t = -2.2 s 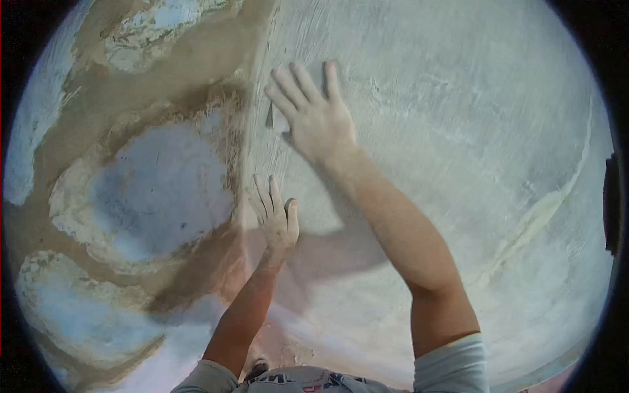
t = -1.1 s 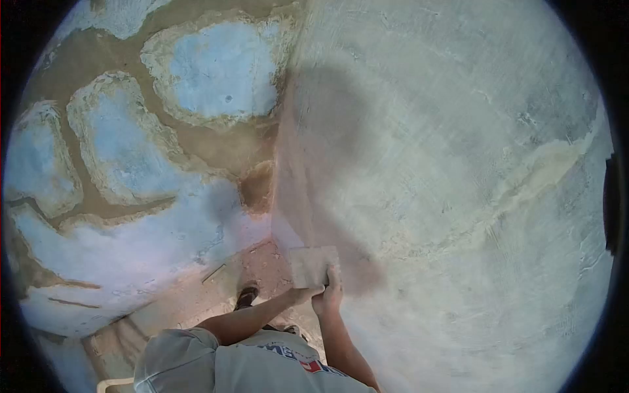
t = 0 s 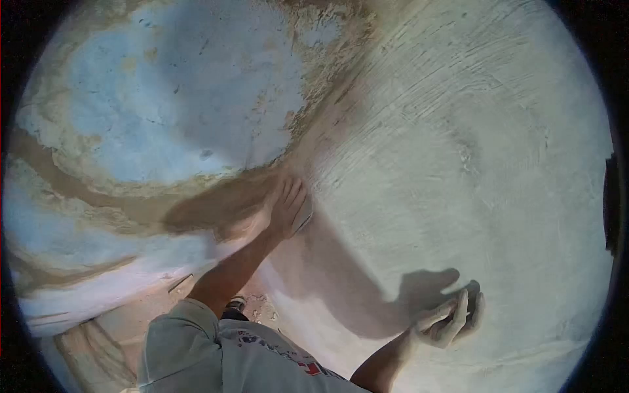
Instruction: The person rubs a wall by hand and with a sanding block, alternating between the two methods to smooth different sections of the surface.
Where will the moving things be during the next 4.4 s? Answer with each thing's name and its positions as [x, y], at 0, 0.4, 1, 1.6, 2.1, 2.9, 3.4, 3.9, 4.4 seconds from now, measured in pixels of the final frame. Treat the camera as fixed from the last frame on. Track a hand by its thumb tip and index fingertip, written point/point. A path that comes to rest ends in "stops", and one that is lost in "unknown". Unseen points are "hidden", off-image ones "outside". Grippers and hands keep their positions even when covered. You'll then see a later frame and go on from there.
sandpaper sheet (flat sanding pad): [298, 208] [291, 244] [293, 231] [300, 245] [295, 224] [299, 203] [331, 190] [313, 218] [500, 28]
left hand: [308, 213]/[306, 188] [301, 241]/[297, 219] [295, 234]/[294, 212] [301, 239]/[300, 217] [302, 228]/[294, 207] [313, 219]/[299, 192] [346, 198]/[344, 164] [327, 225]/[332, 210] [526, 72]/[557, 62]
right hand: [458, 305]/[468, 291] [454, 317]/[464, 302] [451, 318]/[460, 303] [451, 316]/[457, 301] [450, 317]/[456, 304] stops

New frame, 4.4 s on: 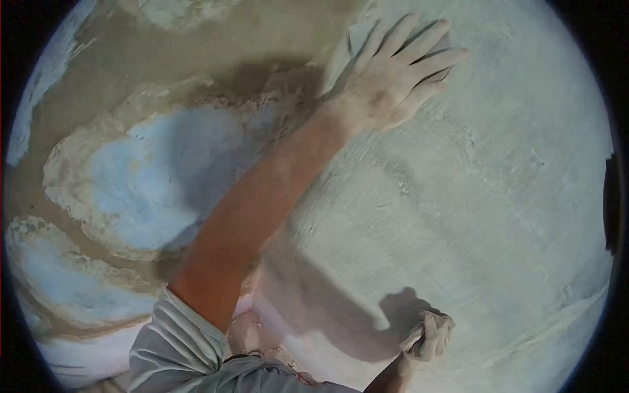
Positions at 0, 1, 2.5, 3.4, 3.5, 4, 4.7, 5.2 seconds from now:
sandpaper sheet (flat sanding pad): [398, 61] [365, 173] [392, 178] [353, 283] [335, 299] [401, 287] [523, 241] [364, 322]
left hand: [433, 89]/[459, 62] [383, 188]/[399, 148] [407, 191]/[428, 166] [369, 285]/[373, 269] [348, 301]/[349, 288] [415, 286]/[426, 258] [531, 251]/[538, 224] [374, 339]/[377, 333]
right hand: [424, 323]/[428, 313] [424, 325]/[427, 315] [422, 323]/[425, 317] [439, 348]/[439, 344] [441, 353]/[440, 350] [460, 374]/[462, 371] [473, 384]/[476, 379] [472, 378]/[475, 374]

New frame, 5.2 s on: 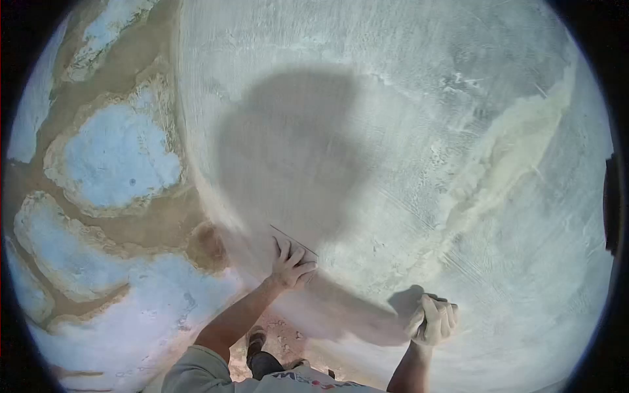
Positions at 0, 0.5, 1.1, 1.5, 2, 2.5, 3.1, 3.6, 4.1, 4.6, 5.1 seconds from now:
sandpaper sheet (flat sanding pad): [294, 253] [314, 245] [358, 225] [318, 289] [484, 74] [553, 43] [376, 308] [467, 286] [453, 319] [443, 338] [507, 313]
left hand: [312, 272]/[312, 264] outside [386, 230]/[398, 204] [340, 297]/[342, 290] [524, 122]/[552, 87] unknown
right hand: [425, 303]/[425, 296] [422, 309]/[425, 301] [425, 311]/[426, 301] [423, 307]/[424, 301] [429, 309]/[429, 303] [439, 312]/[439, 308] [570, 229]/[587, 204] [515, 309]/[536, 287] [498, 341]/[514, 327] [500, 345]/[517, 330] [498, 345]/[511, 331]

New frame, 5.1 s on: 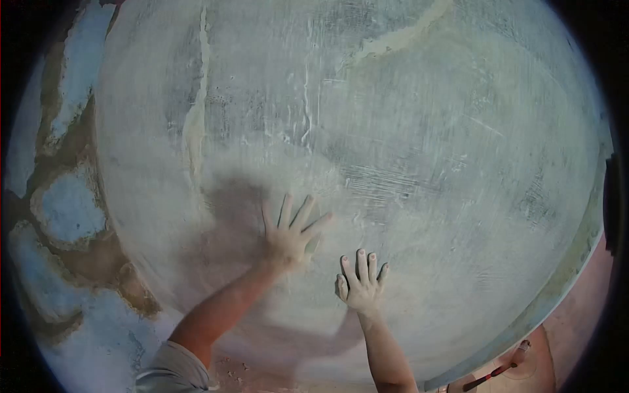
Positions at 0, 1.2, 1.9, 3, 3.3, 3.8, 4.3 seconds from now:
sandpaper sheet (flat sanding pad): [291, 232] [306, 246] [313, 118] [385, 261] [353, 123] [162, 31] [104, 84]
left hand: [321, 240]/[331, 217] [324, 262]/[342, 244] [349, 125]/[365, 99] [391, 284]/[418, 280] [386, 154]/[414, 134] [185, 11]/outside [111, 73]/[111, 60]
right hand: [341, 275]/[344, 257] [340, 280]/[342, 264] [340, 285]/[338, 269] [296, 318]/[297, 306] [271, 261]/[277, 239] [209, 202]/[223, 182] [220, 205]/[228, 181]

